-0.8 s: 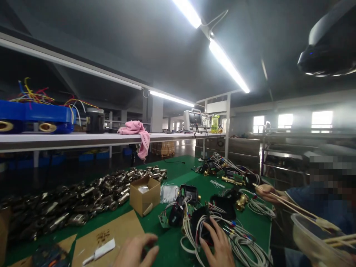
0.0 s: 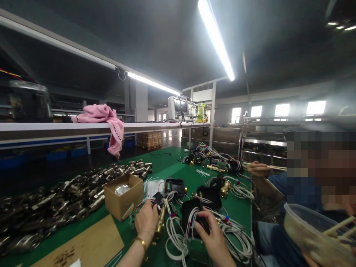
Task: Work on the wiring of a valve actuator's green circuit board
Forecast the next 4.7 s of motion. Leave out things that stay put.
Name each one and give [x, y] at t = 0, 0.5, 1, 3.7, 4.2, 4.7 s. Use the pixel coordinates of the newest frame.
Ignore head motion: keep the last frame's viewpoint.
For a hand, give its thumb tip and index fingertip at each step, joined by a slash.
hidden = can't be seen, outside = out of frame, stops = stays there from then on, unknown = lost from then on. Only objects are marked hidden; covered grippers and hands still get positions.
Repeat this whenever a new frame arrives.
valve actuator with green circuit board and cables: [157, 210] [129, 228] outside hidden hidden hidden
black valve actuator with grey cables: [194, 218] [188, 220] [197, 223] [165, 258] stops
left hand: [156, 205]/[153, 208] [129, 221]/[126, 226] outside unknown
right hand: [198, 222]/[198, 217] [189, 225]/[189, 216] [195, 204]/[196, 203] unknown

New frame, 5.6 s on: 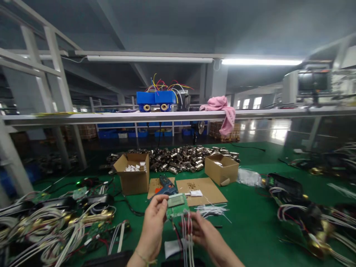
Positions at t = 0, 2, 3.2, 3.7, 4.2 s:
valve actuator with green circuit board and cables: [178, 209] [182, 207] [186, 214] [187, 210] [189, 209]
small green circuit board with white leads: [123, 225] [127, 204] [133, 223] [133, 223] hidden
left hand: [167, 199]/[166, 198] [122, 212]/[121, 216] [189, 201]/[178, 212] [189, 203]/[176, 212] [163, 201]/[154, 207]
right hand: [195, 210]/[179, 216] [187, 208]/[180, 201] [192, 213]/[184, 196] [195, 207]/[188, 193] [199, 204]/[189, 192]

